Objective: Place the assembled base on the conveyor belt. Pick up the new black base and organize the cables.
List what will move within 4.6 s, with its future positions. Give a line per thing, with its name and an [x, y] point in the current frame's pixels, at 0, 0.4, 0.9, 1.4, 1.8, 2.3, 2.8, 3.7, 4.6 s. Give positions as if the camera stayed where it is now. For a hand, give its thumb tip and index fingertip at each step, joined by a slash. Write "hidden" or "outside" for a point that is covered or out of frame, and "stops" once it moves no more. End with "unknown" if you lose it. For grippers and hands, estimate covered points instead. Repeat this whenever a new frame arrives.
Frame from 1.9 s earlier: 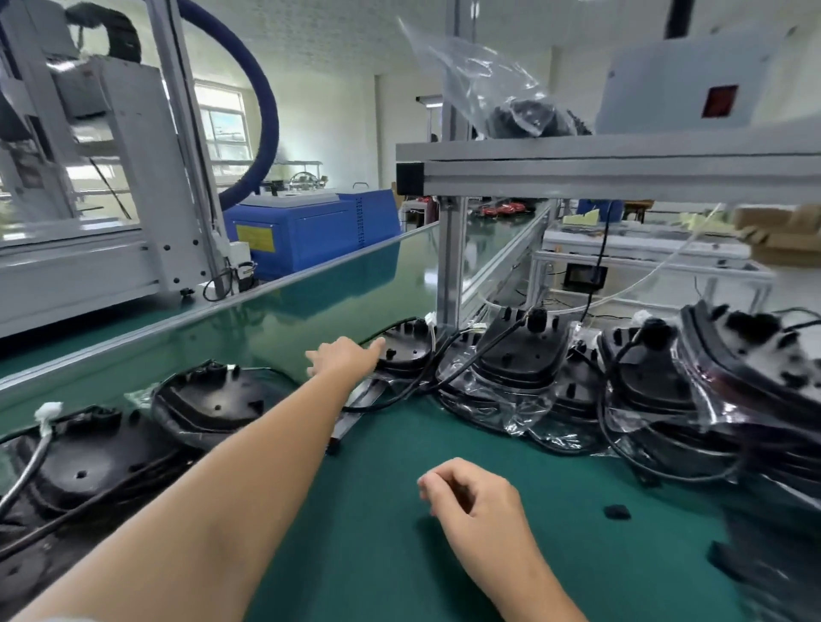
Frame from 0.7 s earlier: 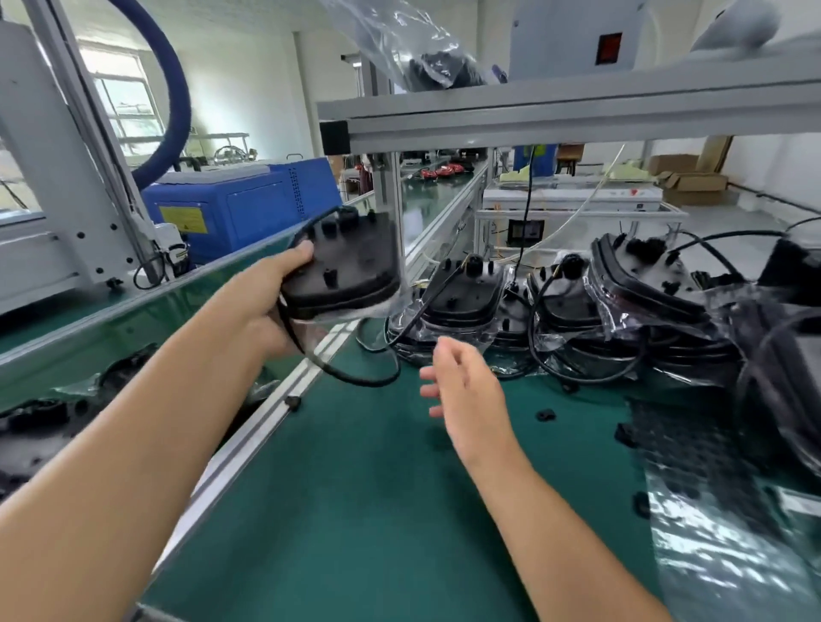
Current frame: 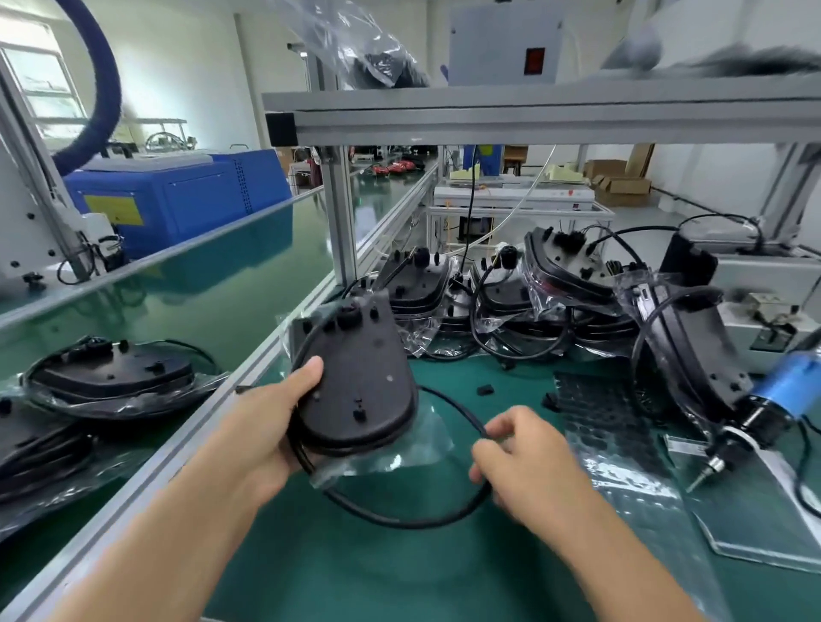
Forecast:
black oval base with cable: [355, 378] [494, 473] [517, 465] [521, 442] [521, 442] [521, 442] [521, 442] [499, 490] [511, 506]
left hand: [330, 362]/[346, 374] [467, 436]/[450, 467] [446, 417]/[416, 459] [408, 341]/[421, 338] [373, 334]/[387, 326] [362, 339]/[370, 343] [356, 268]/[382, 286] [328, 308]/[351, 331] [498, 384]/[503, 371]
right hand: [478, 444]/[485, 443] [626, 509]/[611, 441] [567, 472]/[563, 424] [412, 398]/[407, 443] [373, 421]/[402, 455] [456, 283]/[447, 328] [446, 273]/[435, 294] [482, 410]/[463, 410] [522, 429]/[498, 420]

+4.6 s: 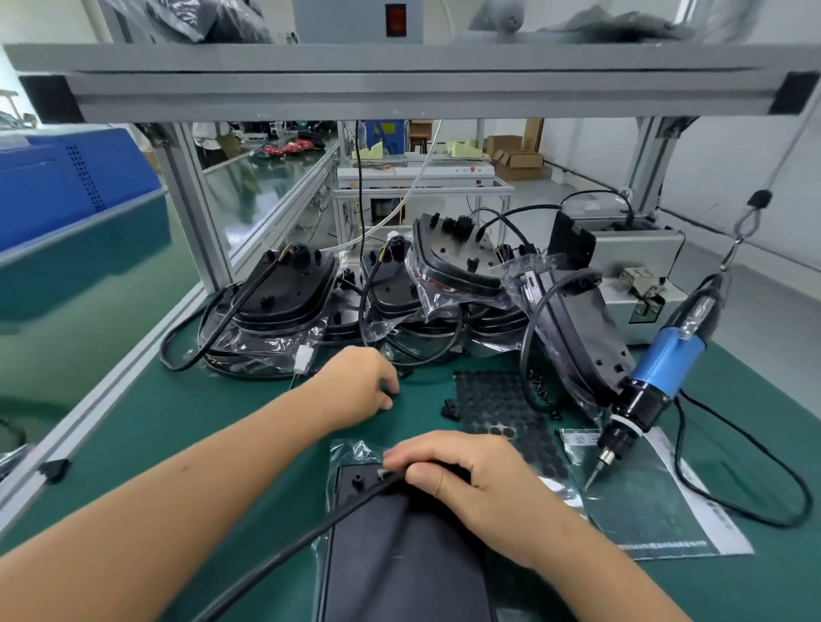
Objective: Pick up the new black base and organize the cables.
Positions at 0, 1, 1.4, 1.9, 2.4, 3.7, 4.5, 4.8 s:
black oval base with cable: [404, 558] [406, 579] [407, 578] [416, 588] [414, 592] [416, 581] stops
blue and black electric screwdriver: [667, 362] [667, 362] [667, 362] [667, 362] [667, 362] [667, 362] [672, 360] [685, 354]
small black cable clamp: hidden [390, 459] [388, 471] [381, 481] [383, 483] hidden hidden hidden
left hand: [394, 397]/[400, 380] [385, 467]/[399, 447] [390, 466]/[403, 456] [369, 468]/[386, 471] [376, 474]/[390, 469] [529, 401]/[540, 406] [546, 408]/[556, 411] [562, 394]/[561, 397]
right hand: [408, 466]/[381, 460] [408, 466]/[401, 464] [402, 463]/[403, 465] [398, 468]/[399, 468] [395, 471]/[394, 475] [690, 389]/[683, 396] [655, 366]/[651, 385] [663, 335]/[650, 365]

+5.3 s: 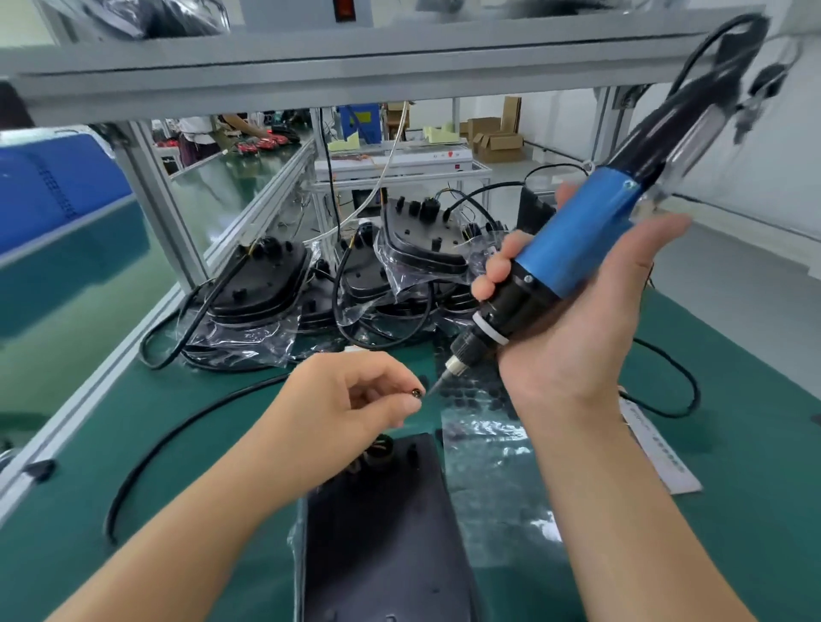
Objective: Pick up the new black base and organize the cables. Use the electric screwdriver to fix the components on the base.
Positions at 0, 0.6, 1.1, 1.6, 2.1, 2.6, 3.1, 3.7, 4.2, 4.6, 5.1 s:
black oval base with cable: [382, 539] [382, 539] [382, 539] [382, 539] [382, 539] [382, 539] [382, 539] [382, 539] [382, 539] [382, 539] [353, 574]
blue and black electric screwdriver: [580, 233] [501, 272] [506, 276] [508, 283] [476, 248] [443, 261] [383, 286] [270, 296] [261, 282] [263, 289] [256, 293]
small black cable clamp: hidden [352, 464] [352, 464] [352, 464] [352, 464] [351, 467] [350, 464] [349, 463] [349, 463] [347, 461] [338, 478]
small black screw: [417, 394] [368, 415] [369, 416] [371, 418] [362, 402] [339, 428] [328, 446] [295, 455] [298, 455] [309, 456] [303, 473]
left hand: [413, 403]/[423, 399] [361, 425]/[364, 425] [366, 423]/[367, 425] [366, 425]/[370, 425] [356, 408]/[364, 417] [352, 450]/[348, 454] [349, 444]/[341, 458] [349, 441]/[338, 458] [350, 441]/[349, 452] [349, 441]/[342, 457] [348, 454]/[347, 463]
right hand: [644, 217]/[537, 201] [483, 240]/[479, 225] [498, 245]/[488, 231] [502, 247]/[493, 239] [492, 222]/[465, 209] [443, 220]/[424, 210] [402, 240]/[386, 229] [279, 269]/[295, 248] [256, 264]/[274, 240] [270, 286]/[282, 262] [288, 288]/[294, 283]

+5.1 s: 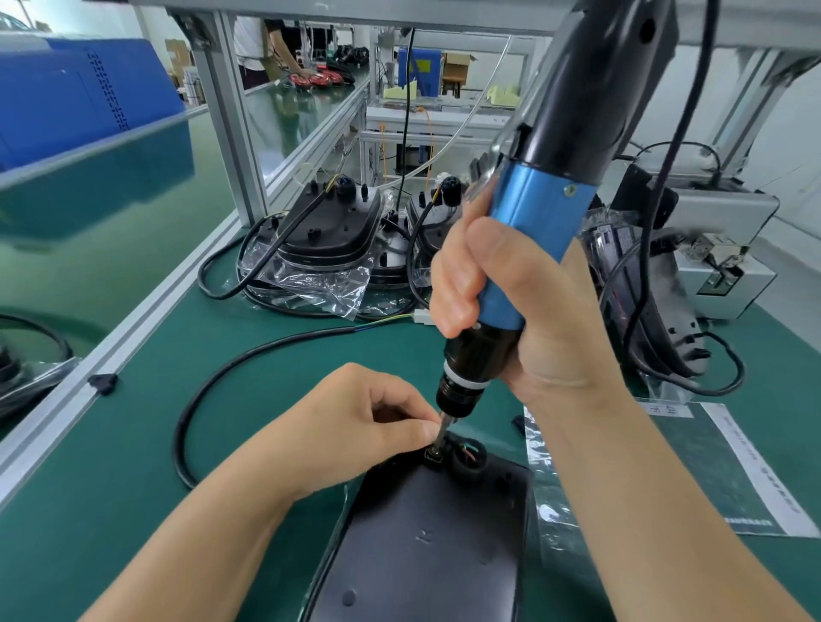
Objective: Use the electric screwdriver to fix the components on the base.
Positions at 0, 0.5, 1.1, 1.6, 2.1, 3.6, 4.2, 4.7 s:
black oval base with cable: [426, 551] [434, 549] [442, 523] stops
blue and black electric screwdriver: [536, 228] hidden outside [815, 316] outside stops
small black cable clamp: [435, 454] [440, 457] [422, 439] hidden hidden hidden hidden hidden
clear sheet of black round stickers: [545, 455] [545, 455] [545, 455] [545, 455] [567, 456] [563, 439] [561, 439] [559, 432]
left hand: [445, 430]/[446, 440] [448, 434]/[444, 448] [424, 418]/[438, 420] [524, 378]/[501, 404] [547, 405]/[541, 389] [548, 366]/[548, 374] [543, 365]/[548, 375] [554, 368]/[549, 349]
right hand: [459, 232]/[468, 227] [477, 225]/[433, 189] [761, 175]/[750, 218] [754, 288]/[736, 316] [568, 371]/[558, 363] [560, 369]/[572, 374] [567, 365]/[566, 362] [560, 364]/[566, 360]

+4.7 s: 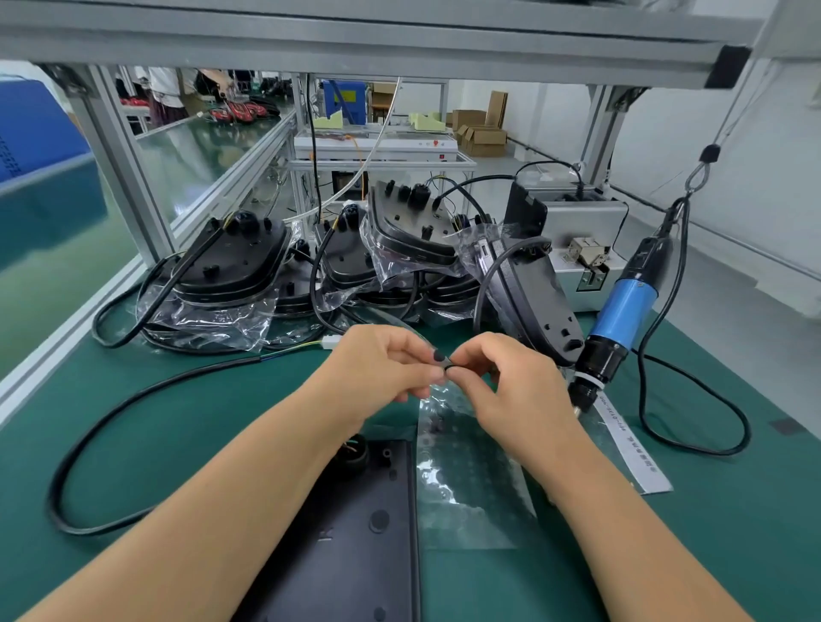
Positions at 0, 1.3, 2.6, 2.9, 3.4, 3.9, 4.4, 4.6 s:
clear sheet of black round stickers: [462, 433] [466, 437] [467, 436] [465, 436] [468, 446] [478, 446] [460, 435] [460, 435]
left hand: [440, 374]/[433, 357] [435, 358]/[440, 364] [440, 365]/[452, 336] [439, 359]/[451, 311] [440, 374]/[455, 288] [452, 375]/[447, 306] [454, 357]/[454, 370] [444, 359]/[441, 369]
right hand: [446, 370]/[450, 365] [464, 356]/[465, 363] [453, 359]/[450, 349] [447, 360]/[449, 345] [449, 371]/[453, 372] [473, 339]/[467, 342] [475, 332]/[469, 326] [458, 344]/[456, 324]

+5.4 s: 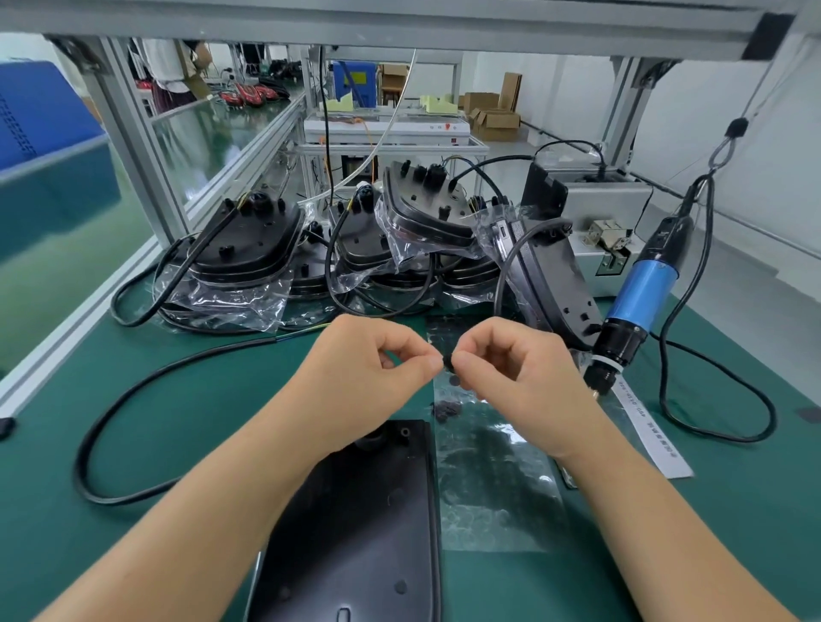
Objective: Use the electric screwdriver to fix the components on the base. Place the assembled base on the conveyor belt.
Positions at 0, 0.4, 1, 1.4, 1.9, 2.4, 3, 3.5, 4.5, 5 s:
black oval base with cable: [353, 526] [353, 526] [353, 526] [353, 526] [353, 526] [353, 526] [353, 526] [353, 526] [353, 526] [367, 535]
black round sticker: [448, 363] [409, 475] [394, 499] [394, 500] [397, 498] [396, 499] [395, 499] [393, 498] [406, 496] [406, 496]
left hand: [443, 353]/[450, 362] [353, 362]/[341, 383] [348, 374]/[342, 401] [348, 377]/[363, 393] [354, 388]/[369, 398] [355, 386]/[369, 396] [356, 386]/[370, 397] [356, 387]/[370, 400] [229, 345]/[239, 333] [185, 372]/[190, 376]
right hand: [451, 359]/[453, 369] [403, 473]/[412, 492] [388, 499]/[389, 508] [387, 501]/[392, 509] [381, 511]/[410, 493] [391, 479]/[419, 488] [389, 489]/[397, 511] [388, 498]/[393, 507] [433, 447]/[456, 475] [420, 457]/[435, 483]

